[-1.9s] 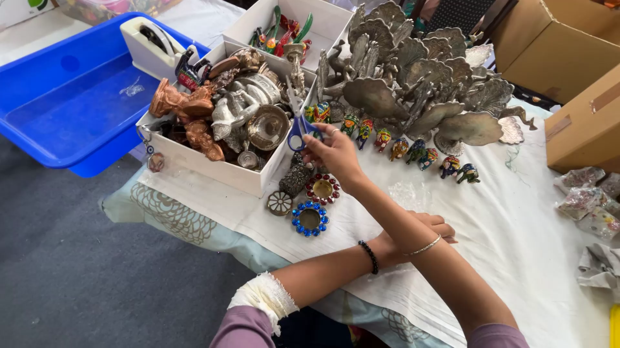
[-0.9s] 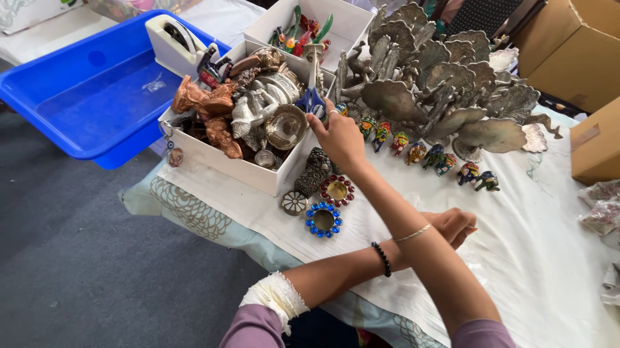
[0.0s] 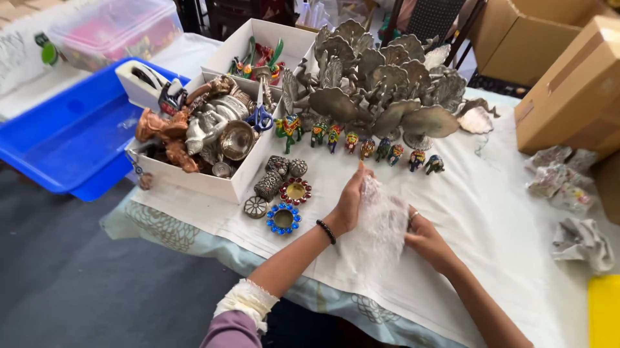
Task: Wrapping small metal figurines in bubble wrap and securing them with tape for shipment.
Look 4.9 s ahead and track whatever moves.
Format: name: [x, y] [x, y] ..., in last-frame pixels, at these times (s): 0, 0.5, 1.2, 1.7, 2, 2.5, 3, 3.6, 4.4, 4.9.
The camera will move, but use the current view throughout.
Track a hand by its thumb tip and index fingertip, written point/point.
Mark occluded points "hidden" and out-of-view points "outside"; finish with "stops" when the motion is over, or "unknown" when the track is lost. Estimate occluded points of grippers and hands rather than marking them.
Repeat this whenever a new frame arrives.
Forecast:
clear bubble wrap piece: [376, 232] [340, 198] [290, 75] [248, 82] hidden hidden hidden hidden [287, 82] [287, 82]
clear bubble wrap piece: [386, 220] [386, 199] [448, 179] [438, 176] [436, 178] [434, 177] [430, 179] [429, 178] [450, 183] [440, 184]
left hand: [359, 165]/[375, 174] [360, 165]/[371, 164] [302, 60]/[312, 60] [277, 80]/[278, 73] [272, 92]/[259, 79] [282, 87]/[278, 86] [290, 82]/[282, 58] [299, 62]/[295, 63] [429, 179]/[429, 161] [439, 188]/[440, 177]
right hand: [397, 238]/[394, 208] [397, 222]/[395, 219] [460, 193]/[465, 188] [450, 196]/[449, 198] [446, 197]/[445, 201] [441, 197]/[443, 200] [440, 199]/[442, 200] [441, 199]/[442, 202] [473, 199]/[462, 187] [478, 191]/[457, 188]

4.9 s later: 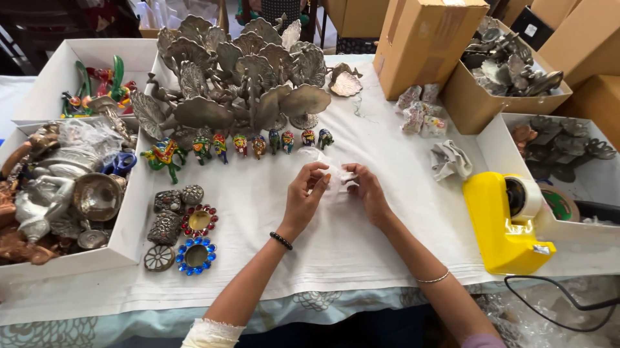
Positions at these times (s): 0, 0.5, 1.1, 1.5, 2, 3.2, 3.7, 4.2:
clear bubble wrap piece: [329, 172] [344, 151] [339, 179] [349, 187] [340, 188] [339, 204] [334, 205] [331, 209]
small dark green painted elephant figurine: [325, 139] [325, 139] [325, 139] [325, 139] [325, 139] [323, 173] [338, 187] [340, 199]
left hand: [329, 178]/[326, 167] [333, 183]/[318, 166] [303, 181]/[295, 167] [350, 206]/[348, 182] [359, 206]/[343, 179] [357, 220]/[344, 201] [354, 231]/[337, 190] [330, 203]/[321, 184]
right hand: [363, 166]/[346, 169] [381, 155]/[374, 154] [371, 168]/[382, 159] [357, 174]/[375, 154] [356, 164]/[355, 143] [344, 174]/[339, 174] [355, 183]/[355, 184] [355, 197]/[353, 193]

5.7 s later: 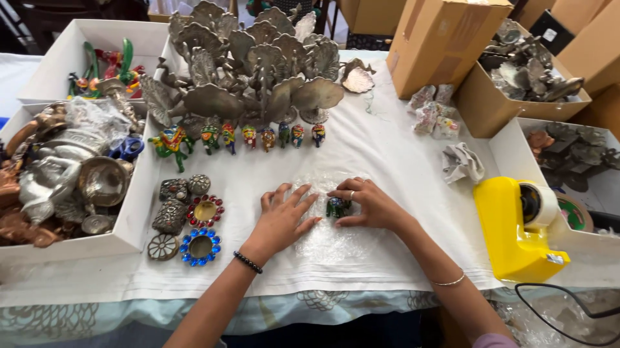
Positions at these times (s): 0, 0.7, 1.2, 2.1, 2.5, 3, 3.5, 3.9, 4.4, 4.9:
clear bubble wrap piece: [334, 220] [334, 220] [334, 220] [327, 201] [330, 198] [337, 199] [340, 202] [341, 205] [343, 211] [344, 213]
left hand: [315, 221]/[315, 196] [315, 219]/[314, 195] [311, 217]/[312, 203] [316, 224]/[320, 205] [310, 209]/[308, 194] [328, 226]/[332, 207] [333, 233]/[333, 201] [332, 234]/[334, 200] [331, 231]/[333, 203] [331, 231]/[333, 207]
right hand: [338, 226]/[329, 195] [335, 223]/[328, 193] [348, 227]/[330, 185] [357, 204]/[358, 205] [354, 191]/[357, 194] [351, 195]/[357, 197] [358, 201]/[366, 191] [358, 207]/[352, 165] [358, 208]/[361, 200] [347, 199]/[346, 194]

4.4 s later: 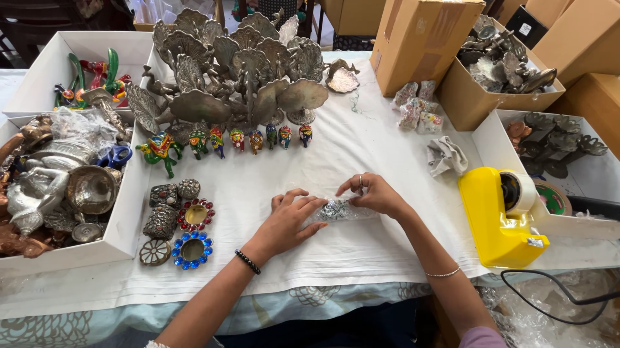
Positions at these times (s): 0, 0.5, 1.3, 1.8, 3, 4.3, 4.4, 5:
strip of clear tape: hidden hidden hidden hidden hidden [528, 223] [526, 226] [531, 248]
left hand: [324, 228]/[325, 200] [323, 228]/[325, 204] [322, 224]/[317, 196] [297, 206]/[310, 195] [310, 235]/[326, 225] stops
right hand: [350, 205]/[353, 197] [339, 196]/[338, 192] [345, 210]/[339, 207] [346, 219]/[338, 216] [544, 224]/[545, 227] [546, 241]/[575, 238] [545, 247]/[570, 244] [533, 252]/[558, 243]

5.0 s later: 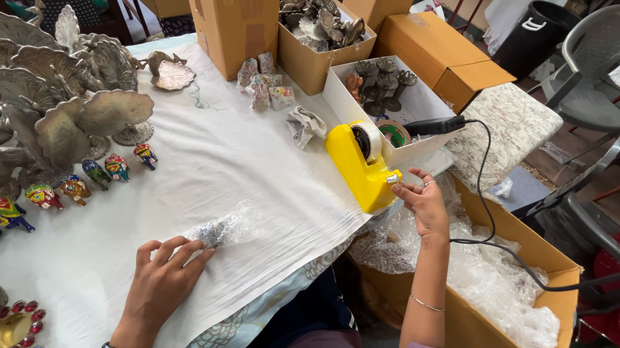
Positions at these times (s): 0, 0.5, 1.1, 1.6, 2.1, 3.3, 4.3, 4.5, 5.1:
clear bubble wrap piece: [221, 231] [223, 226] [224, 234] [231, 236] [134, 197] [121, 201] [134, 209] [131, 209] [136, 209]
small dark green painted elephant figurine: [214, 233] [215, 230] [213, 240] [215, 242] [130, 210] [127, 216] [138, 213] [134, 212] [139, 215]
strip of clear tape: [395, 184] hidden hidden hidden hidden [130, 213] [159, 203] [158, 198] [147, 207]
left hand: [198, 268]/[212, 248] [200, 255]/[208, 247] [205, 242]/[209, 237] [214, 259]/[226, 240] [151, 217]/[139, 200] [143, 216]/[109, 200] [120, 211]/[132, 196] [115, 211]/[126, 199] [129, 209]/[125, 191]
right hand: [397, 187]/[411, 170] [385, 185]/[413, 157] [169, 206]/[152, 178] [175, 157]/[154, 148] [187, 178]/[177, 170] [176, 200]/[170, 190] [166, 198]/[177, 189] [171, 189]/[182, 181] [166, 201]/[167, 191]

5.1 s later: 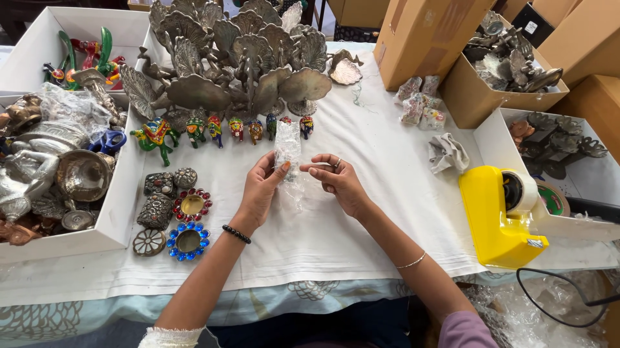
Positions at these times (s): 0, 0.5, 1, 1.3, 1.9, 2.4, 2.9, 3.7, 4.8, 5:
clear bubble wrap piece: [289, 166] [294, 167] [299, 169] [300, 166] [293, 170] [298, 172] [300, 169] [315, 176] [324, 182] [323, 184]
small dark green painted elephant figurine: [289, 171] [294, 171] [299, 173] [299, 171] [295, 175] [299, 178] [300, 175] [312, 180] [324, 180] [323, 182]
left hand: [288, 164]/[286, 149] [291, 167]/[289, 151] [298, 170]/[295, 153] [292, 169]/[284, 144] [286, 163]/[296, 147] [291, 168]/[302, 155] [291, 170]/[294, 152] [315, 197]/[318, 185] [314, 200]/[320, 184] [313, 208]/[323, 189]
right hand: [312, 170]/[314, 162] [310, 172]/[314, 163] [311, 173]/[319, 165] [311, 173]/[319, 166] [314, 166]/[317, 165] [313, 168]/[313, 164] [308, 176]/[311, 173] [328, 156]/[332, 156] [332, 155]/[333, 157] [332, 161]/[331, 155]

